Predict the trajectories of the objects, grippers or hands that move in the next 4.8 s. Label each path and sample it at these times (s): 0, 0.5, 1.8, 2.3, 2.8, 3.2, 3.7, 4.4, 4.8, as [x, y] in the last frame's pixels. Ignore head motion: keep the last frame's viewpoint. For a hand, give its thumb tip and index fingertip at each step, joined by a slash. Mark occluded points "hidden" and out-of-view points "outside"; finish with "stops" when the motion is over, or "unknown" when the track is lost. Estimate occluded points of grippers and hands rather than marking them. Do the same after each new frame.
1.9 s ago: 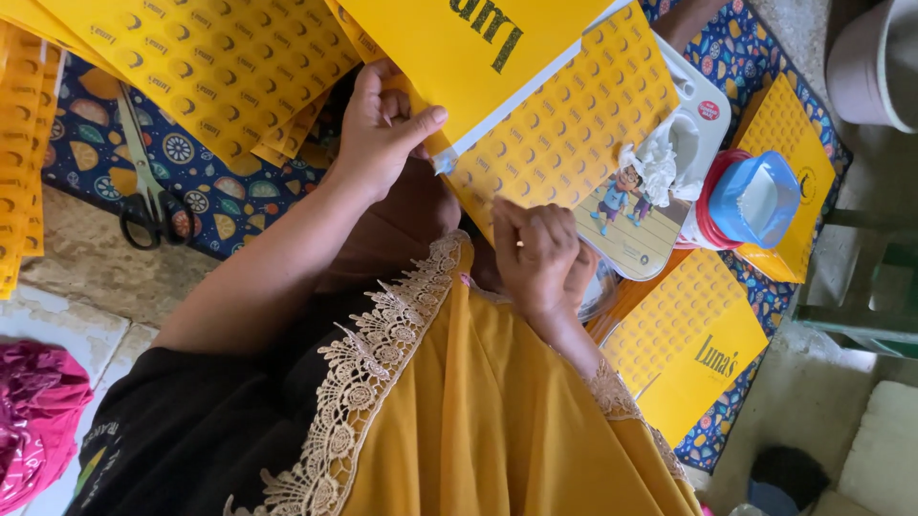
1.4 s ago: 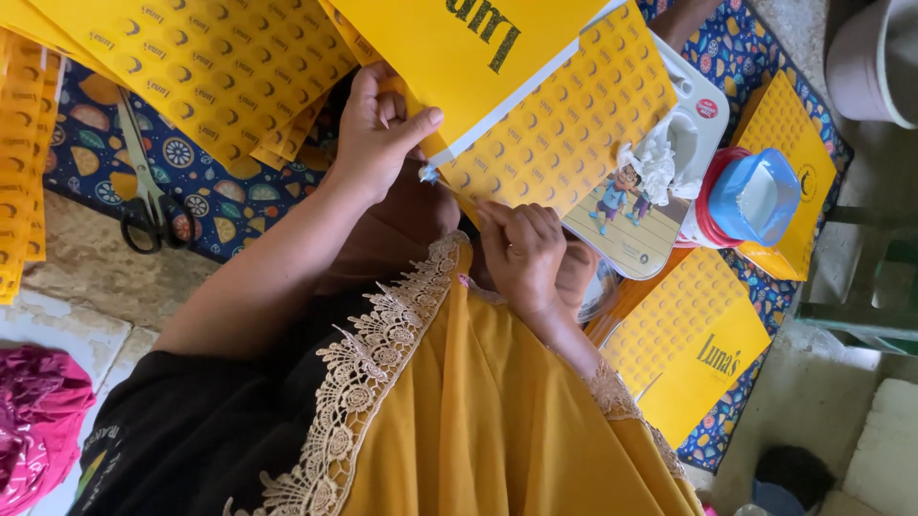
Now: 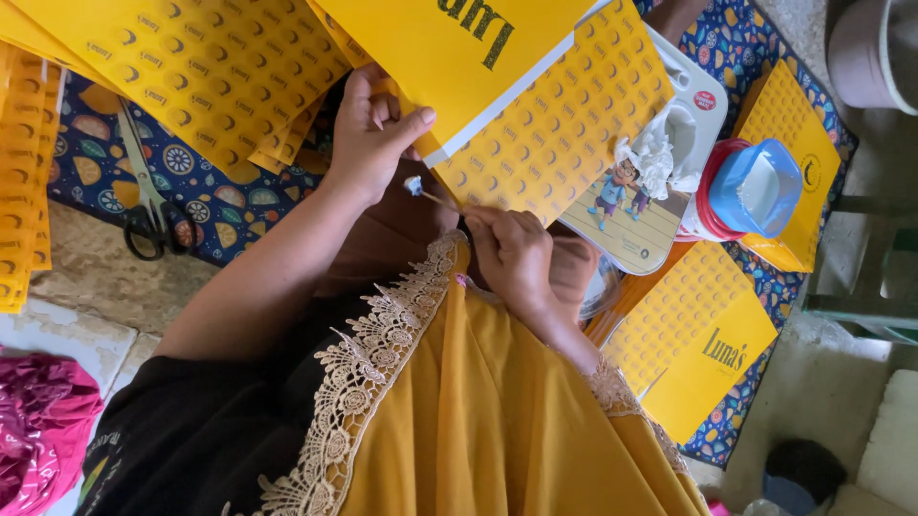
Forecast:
yellow Luna's paper bag sheet: [522, 77] [523, 81] [524, 81] [524, 79] [518, 80] [522, 74] [531, 65] [528, 73] [494, 77]
thin glue applicator stick: [440, 201] [492, 157] [446, 194] [484, 165] [518, 129] [538, 108] [574, 78] [746, 142] [728, 263]
left hand: [427, 114]/[400, 71] [424, 117]/[400, 73] [426, 115]/[400, 72] [422, 117]/[400, 77] [416, 119]/[394, 76] [417, 113]/[386, 78] [410, 116]/[380, 80] [390, 120]/[379, 89] [365, 121]/[355, 87]
right hand: [476, 216]/[477, 222] [523, 184]/[523, 182] [475, 213]/[475, 207] [516, 189]/[510, 179] [540, 154]/[538, 148] [559, 131]/[557, 127] [591, 101]/[588, 100] [752, 172]/[750, 165] [727, 287]/[725, 278]

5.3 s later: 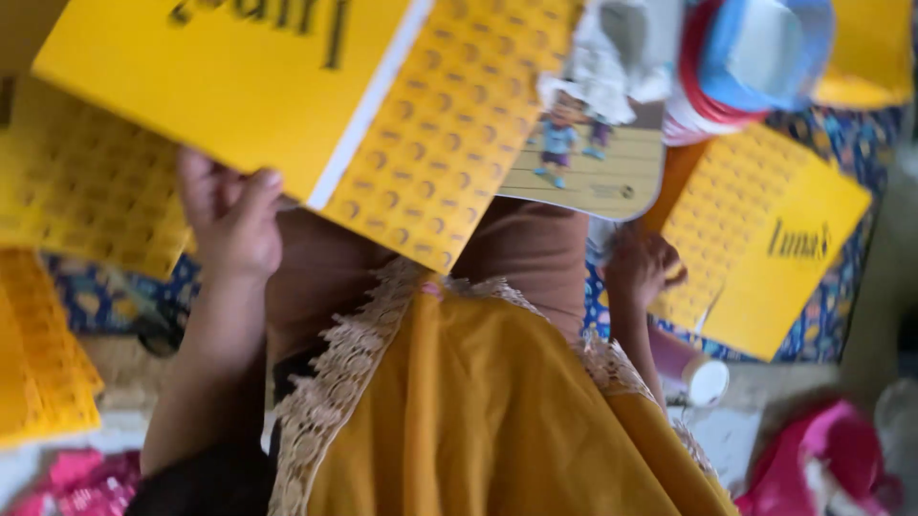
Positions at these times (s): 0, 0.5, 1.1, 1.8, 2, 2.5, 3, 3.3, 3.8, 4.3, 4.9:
yellow Luna's paper bag sheet: [384, 64] [344, 92] [305, 99] [306, 120] [302, 126] [294, 118] [314, 96] [306, 60] [311, 40] [332, 38] [341, 40]
left hand: [257, 174]/[209, 127] [265, 193]/[227, 154] [197, 208]/[159, 158] [258, 208]/[233, 181] [247, 219]/[226, 180] [214, 207]/[204, 167] [247, 170]/[162, 130] [211, 118]/[193, 76] [262, 144]/[193, 61] [275, 137]/[209, 61] [275, 139]/[212, 70]
right hand: [625, 246]/[623, 232] [664, 199]/[662, 198] [304, 233]/[298, 203] [325, 249]/[331, 224] [320, 246]/[326, 222] [302, 218]/[309, 197] [295, 184]/[298, 174] [274, 152]/[270, 112] [303, 92]/[301, 60] [310, 94]/[315, 65] [310, 95]/[317, 68]

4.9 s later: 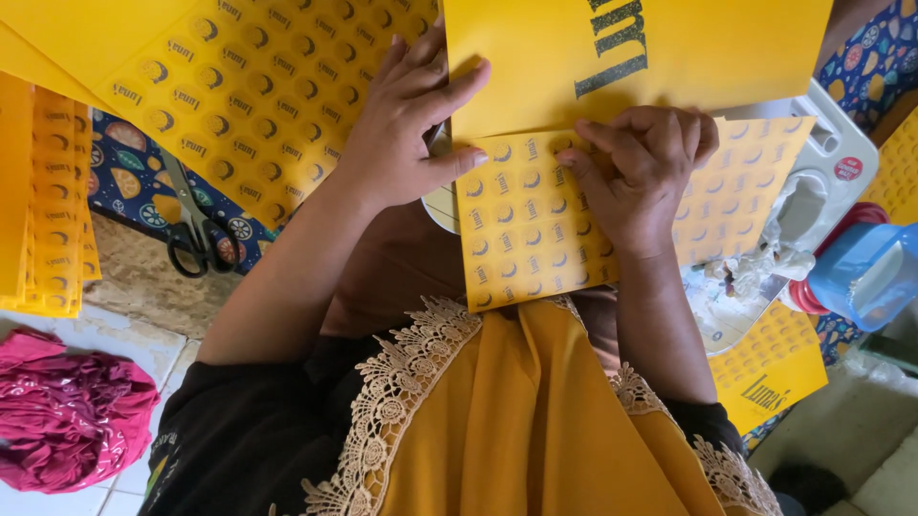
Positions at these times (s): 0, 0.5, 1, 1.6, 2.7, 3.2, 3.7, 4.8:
right hand: [558, 144]/[582, 125] [555, 144]/[578, 125] [556, 143]/[577, 124] [556, 144]/[579, 125] [636, 131]/[656, 112] [633, 131]/[652, 102] [630, 135]/[652, 103] [659, 137]/[715, 99]

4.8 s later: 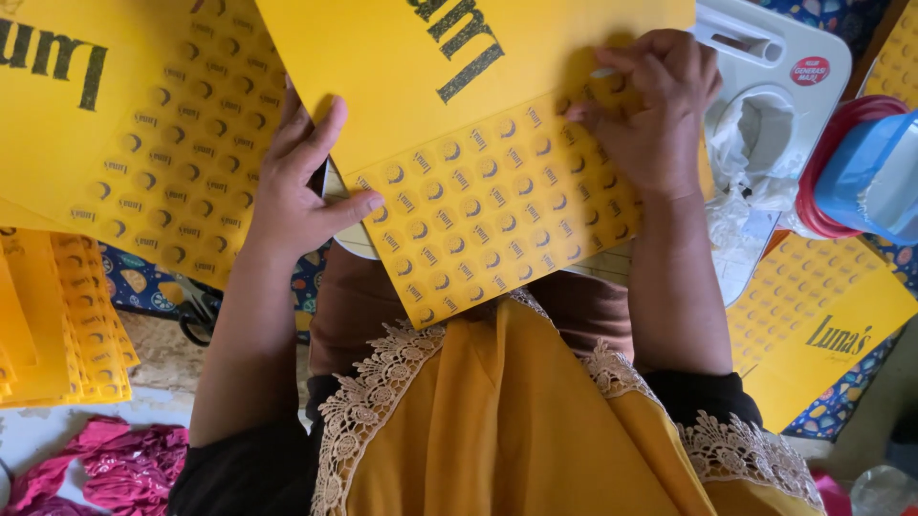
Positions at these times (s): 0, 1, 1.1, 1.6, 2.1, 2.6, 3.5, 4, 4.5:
right hand: [563, 106]/[605, 50] [613, 78]/[637, 24] [595, 76]/[625, 21] [554, 119]/[550, 51] [595, 114]/[616, 64] [582, 86]/[623, 74] [580, 75]/[626, 73] [577, 86]/[619, 76] [582, 87]/[620, 77]

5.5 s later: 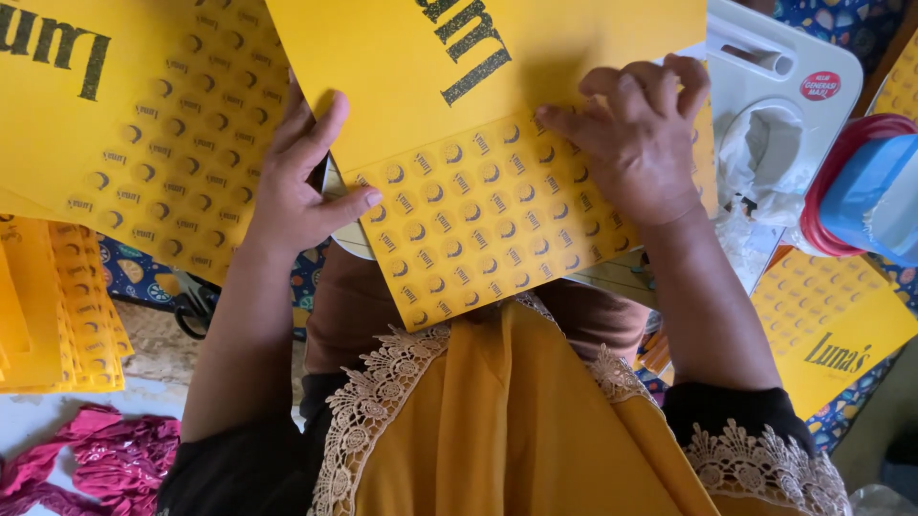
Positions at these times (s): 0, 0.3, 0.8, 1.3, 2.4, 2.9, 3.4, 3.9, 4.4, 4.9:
yellow Luna's paper bag sheet: [531, 112] [525, 112] [514, 110] [510, 114] [510, 117] [507, 113] [519, 112] [525, 106] [517, 114] [519, 124]
right hand: [585, 90]/[546, 106] [562, 122]/[541, 118] [533, 175]/[464, 128] [497, 203]/[428, 144] [519, 137]/[514, 94] [491, 134]/[490, 87] [549, 131]/[558, 46] [574, 120]/[588, 42] [550, 182]/[559, 120] [598, 151]/[593, 127]

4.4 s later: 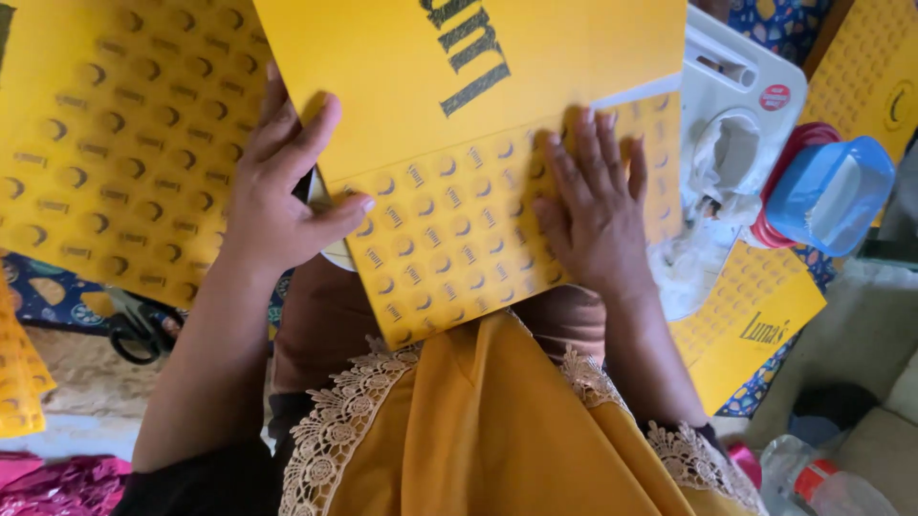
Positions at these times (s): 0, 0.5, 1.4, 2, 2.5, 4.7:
left hand: [368, 187]/[326, 104] [366, 196]/[327, 111] [367, 205]/[332, 106] [375, 206]/[333, 102] [380, 212]/[340, 107] [549, 124]/[585, 26]
right hand: [540, 190]/[550, 129] [586, 160]/[584, 138] [564, 143]/[564, 64] [568, 155]/[567, 71] [485, 238]/[492, 174] [491, 234]/[498, 177]

